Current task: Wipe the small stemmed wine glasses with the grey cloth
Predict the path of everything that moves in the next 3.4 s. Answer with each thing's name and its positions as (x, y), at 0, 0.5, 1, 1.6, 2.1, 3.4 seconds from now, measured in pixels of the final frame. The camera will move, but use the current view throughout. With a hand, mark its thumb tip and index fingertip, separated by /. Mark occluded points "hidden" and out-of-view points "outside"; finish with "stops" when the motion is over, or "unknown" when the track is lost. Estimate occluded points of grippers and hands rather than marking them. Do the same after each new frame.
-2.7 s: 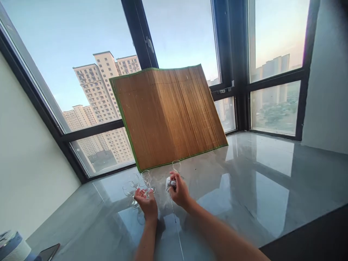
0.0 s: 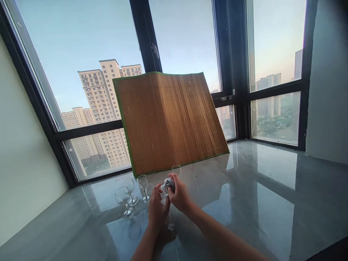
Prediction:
small stemmed wine glass: (164, 194) (163, 193) (164, 193) (166, 195) (166, 195) (154, 193)
left hand: (167, 194)/(163, 185) (166, 194)/(161, 183) (167, 192)/(161, 184) (168, 197)/(166, 185) (171, 196)/(166, 186) (145, 185)/(154, 184)
right hand: (170, 188)/(168, 177) (172, 188)/(170, 174) (172, 187)/(170, 172) (170, 193)/(167, 174) (169, 190)/(166, 175) (179, 172)/(179, 167)

